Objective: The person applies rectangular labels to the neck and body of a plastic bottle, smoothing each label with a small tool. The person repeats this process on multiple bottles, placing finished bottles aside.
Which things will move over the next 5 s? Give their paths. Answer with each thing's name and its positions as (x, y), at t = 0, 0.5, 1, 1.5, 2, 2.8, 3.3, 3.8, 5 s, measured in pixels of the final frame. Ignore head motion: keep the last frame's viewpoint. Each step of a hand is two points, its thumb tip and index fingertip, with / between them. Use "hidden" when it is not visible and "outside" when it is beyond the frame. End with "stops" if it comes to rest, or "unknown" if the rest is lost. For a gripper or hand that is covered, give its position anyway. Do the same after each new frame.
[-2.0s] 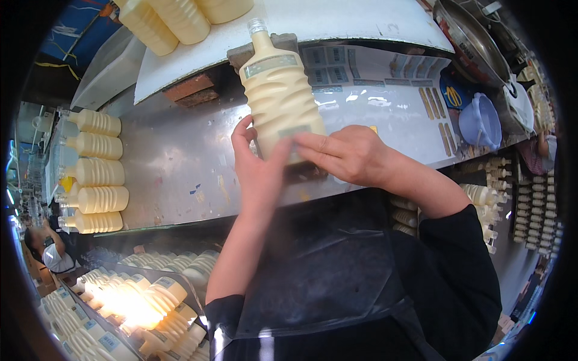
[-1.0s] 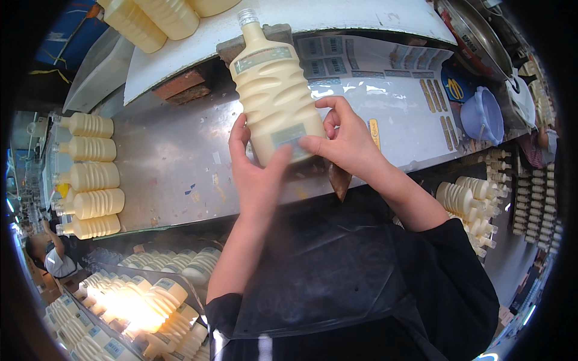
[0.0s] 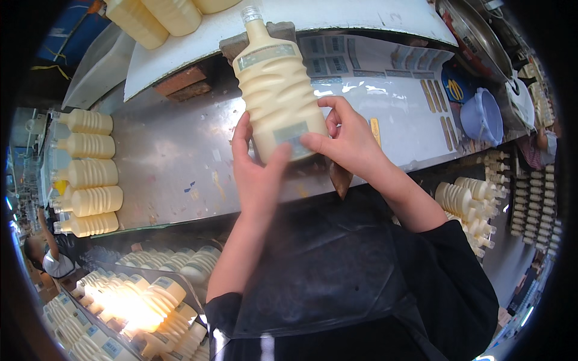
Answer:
brown flat scraper: (340, 180) (342, 179) (342, 178) (320, 115) (296, 167) (277, 159) (262, 169) (318, 120) hidden
left hand: (285, 145)/(246, 116) (290, 145)/(246, 116) (292, 144)/(248, 114) (299, 146)/(247, 115) (260, 136)/(243, 113) (263, 130)/(250, 115) (243, 130)/(251, 119) (272, 144)/(246, 122) (256, 131)/(252, 119)
right hand: (304, 138)/(319, 106) (306, 138)/(319, 106) (304, 138)/(319, 106) (325, 110)/(316, 95) (322, 161)/(317, 148) (307, 168)/(296, 160) (297, 177)/(282, 168) (319, 131)/(323, 109) (306, 175)/(294, 170)

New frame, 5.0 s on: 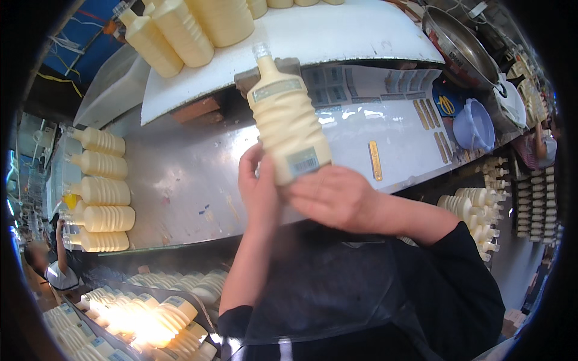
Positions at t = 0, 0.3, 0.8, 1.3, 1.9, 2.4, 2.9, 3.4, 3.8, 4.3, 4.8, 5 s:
brown flat scraper: hidden hidden (335, 133) (402, 185) (386, 198) (366, 214) (352, 146) (323, 128) (322, 130) (322, 131) (327, 128) (326, 127)
gold strip label: (375, 161) (375, 161) (375, 161) (375, 161) (377, 178) (336, 162) (287, 110) (275, 97) stops
left hand: (268, 157)/(263, 146) (260, 165)/(264, 154) (291, 179)/(268, 157) (300, 177)/(285, 144) (325, 186)/(323, 168) (330, 166)/(327, 154) (266, 109)/(264, 113) (255, 99)/(249, 106) (254, 101)/(250, 106) (264, 95)/(248, 93) stops
right hand: (315, 194)/(305, 189) (293, 211)/(288, 201) (344, 134)/(343, 118) (396, 154)/(398, 160) (379, 201)/(378, 189) (350, 169)/(338, 154) (314, 108)/(312, 110) (298, 87)/(302, 94) (300, 86)/(300, 89) (289, 93)/(292, 88) (293, 85)/(291, 84) (294, 84)/(290, 86)

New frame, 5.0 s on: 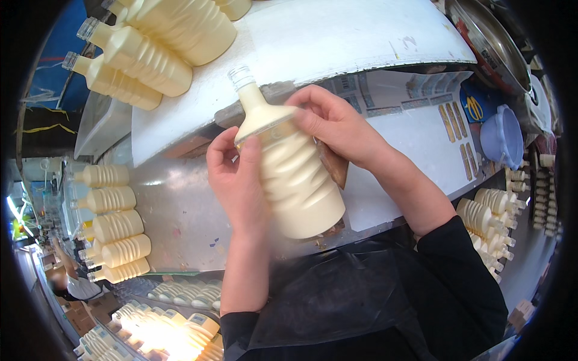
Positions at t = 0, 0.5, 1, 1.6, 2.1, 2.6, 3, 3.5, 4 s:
brown flat scraper: (334, 165) (332, 166) (331, 166) (337, 159) (322, 104) (331, 128) (332, 170) (333, 170) (343, 162)
right hand: (290, 113)/(287, 111) (290, 117)/(288, 113) (287, 118)/(288, 111) (300, 106)/(290, 105) (324, 113)/(317, 94) (332, 102)/(320, 98) (289, 119)/(290, 110) (289, 118)/(289, 108) (304, 111)/(289, 105)

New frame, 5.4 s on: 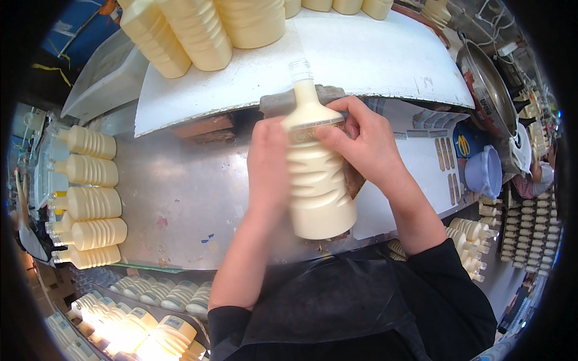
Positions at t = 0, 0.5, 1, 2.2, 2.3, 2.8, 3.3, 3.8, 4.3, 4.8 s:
brown flat scraper: (354, 180) (354, 181) (356, 180) (292, 163) (297, 162) (325, 87) (348, 101) (316, 95) (335, 100) (316, 94)
gold strip label: (312, 132) (312, 132) (314, 132) (322, 133) (324, 131) (316, 134) (316, 134) (313, 133) (314, 134) (299, 134)
left hand: (281, 123)/(286, 124) (292, 127)/(287, 122) (295, 125)/(284, 119) (261, 132)/(282, 124) (259, 134)/(280, 125) (263, 128)/(283, 122) (288, 127)/(285, 122) (268, 129)/(287, 119) (277, 124)/(287, 121) (301, 144)/(271, 117)
right hand: (320, 132)/(333, 116) (315, 134)/(332, 115) (320, 135)/(336, 119) (319, 187)/(302, 175) (320, 185)/(305, 172) (333, 96)/(333, 62) (355, 100)/(355, 74) (320, 107)/(317, 74) (343, 105)/(344, 76) (332, 103)/(328, 71)

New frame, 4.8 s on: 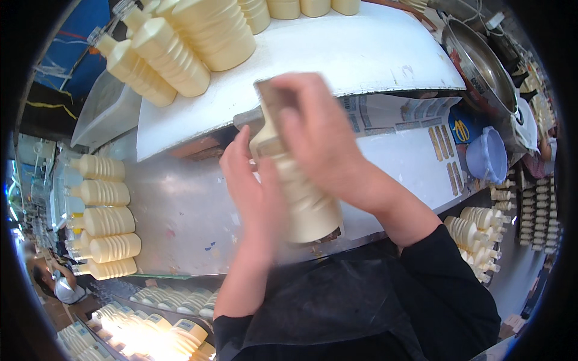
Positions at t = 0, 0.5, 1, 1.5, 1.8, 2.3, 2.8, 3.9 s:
brown flat scraper: (275, 108) (313, 96) (313, 98) (298, 104) (286, 105) (290, 106) (294, 107) (324, 106)
gold strip label: (273, 146) (283, 144) (281, 145) (279, 146) (282, 144) stops
left hand: (274, 156)/(247, 133) (304, 184)/(245, 145) (301, 187)/(248, 151) (303, 189)/(267, 156) (319, 186)/(277, 153) (320, 182)/(283, 149) (288, 154)/(259, 138) (263, 165)/(243, 141)
right hand: (292, 113)/(284, 84) (318, 101)/(315, 75) (321, 100)/(318, 77) (308, 104)/(303, 80) (297, 103)/(289, 79) (249, 122)/(249, 109) (303, 109)/(295, 84) (328, 111)/(329, 82)

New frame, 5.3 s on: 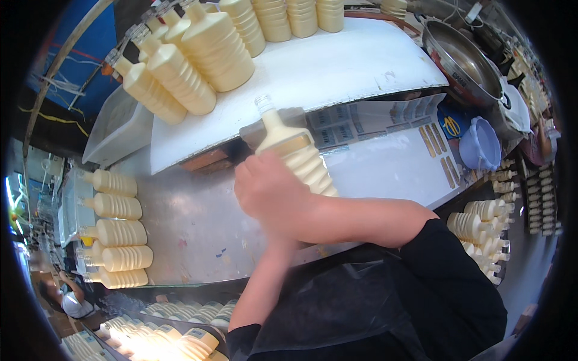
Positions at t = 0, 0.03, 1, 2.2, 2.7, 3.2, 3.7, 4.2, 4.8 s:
brown flat scraper: hidden hidden (334, 143) hidden hidden hidden hidden (474, 80) (484, 77)
gold strip label: (288, 145) (288, 145) (279, 146) (272, 152) (275, 149) stops
small grey-blue label: hidden hidden hidden hidden hidden hidden (397, 115) (463, 54) (477, 57)
left hand: (313, 187)/(278, 159) (313, 188)/(279, 160) (308, 202)/(262, 175) (301, 215)/(255, 184) stops
right hand: (256, 196)/(255, 191) (257, 197)/(256, 193) (347, 140)/(339, 137) (402, 121)/(400, 110) (406, 113)/(405, 111) (410, 113)/(407, 110) (408, 125)/(407, 124) (467, 53)/(466, 49) (482, 51)/(483, 49)

